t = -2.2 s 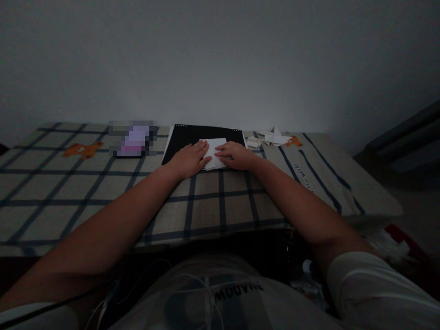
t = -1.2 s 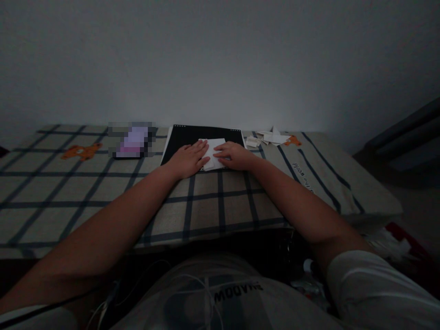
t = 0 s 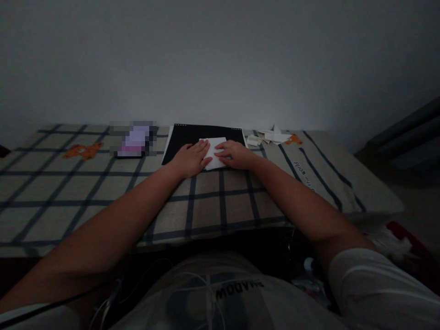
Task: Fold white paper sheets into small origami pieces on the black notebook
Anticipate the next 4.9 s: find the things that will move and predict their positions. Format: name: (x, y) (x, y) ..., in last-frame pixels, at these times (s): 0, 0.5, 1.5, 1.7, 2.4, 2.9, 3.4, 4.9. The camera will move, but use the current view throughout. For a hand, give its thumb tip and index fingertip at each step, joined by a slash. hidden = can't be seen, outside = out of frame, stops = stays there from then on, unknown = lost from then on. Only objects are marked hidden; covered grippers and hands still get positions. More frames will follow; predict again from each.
left hand: (210, 158)/(209, 145) (211, 158)/(209, 145) (205, 152)/(205, 143) (205, 153)/(205, 144) (202, 146)/(205, 146) (205, 154)/(206, 144) (206, 156)/(209, 147) (208, 162)/(207, 143)

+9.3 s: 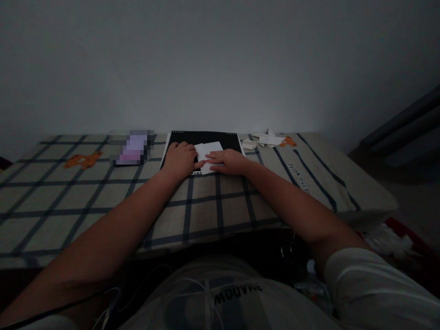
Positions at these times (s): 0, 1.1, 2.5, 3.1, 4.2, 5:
left hand: (205, 160)/(198, 158) (205, 160)/(195, 151) (203, 160)/(203, 151) (204, 161)/(206, 155) (200, 159)/(203, 156) (197, 155)/(200, 156)

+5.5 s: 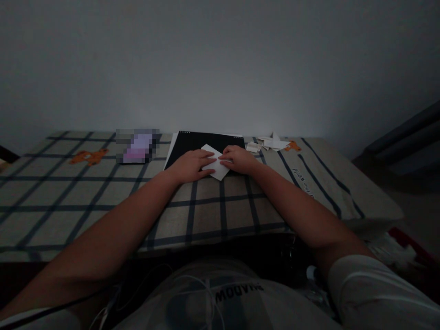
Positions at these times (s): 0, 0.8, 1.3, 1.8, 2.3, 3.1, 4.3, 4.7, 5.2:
left hand: (213, 171)/(216, 161) (209, 172)/(213, 164) (208, 166)/(209, 166) (207, 172)/(210, 158) (199, 153)/(194, 156) (199, 150)/(201, 146) (204, 153)/(206, 148) (203, 155)/(211, 148) (207, 160)/(211, 147)
right hand: (221, 162)/(218, 160) (222, 158)/(221, 159) (227, 152)/(223, 155) (222, 161)/(219, 163) (221, 164)/(216, 159) (219, 166)/(213, 156) (218, 167)/(208, 158) stops

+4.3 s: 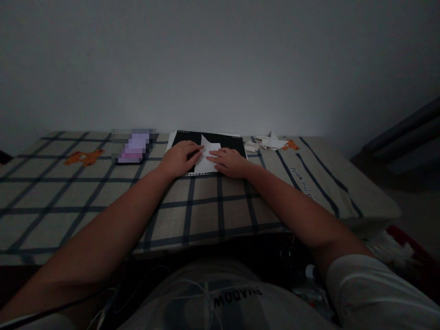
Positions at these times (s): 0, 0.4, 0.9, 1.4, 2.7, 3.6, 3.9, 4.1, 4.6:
left hand: (201, 153)/(204, 148) (201, 155)/(209, 147) (204, 159)/(209, 147) (203, 155)/(209, 145) (210, 162)/(208, 151) stops

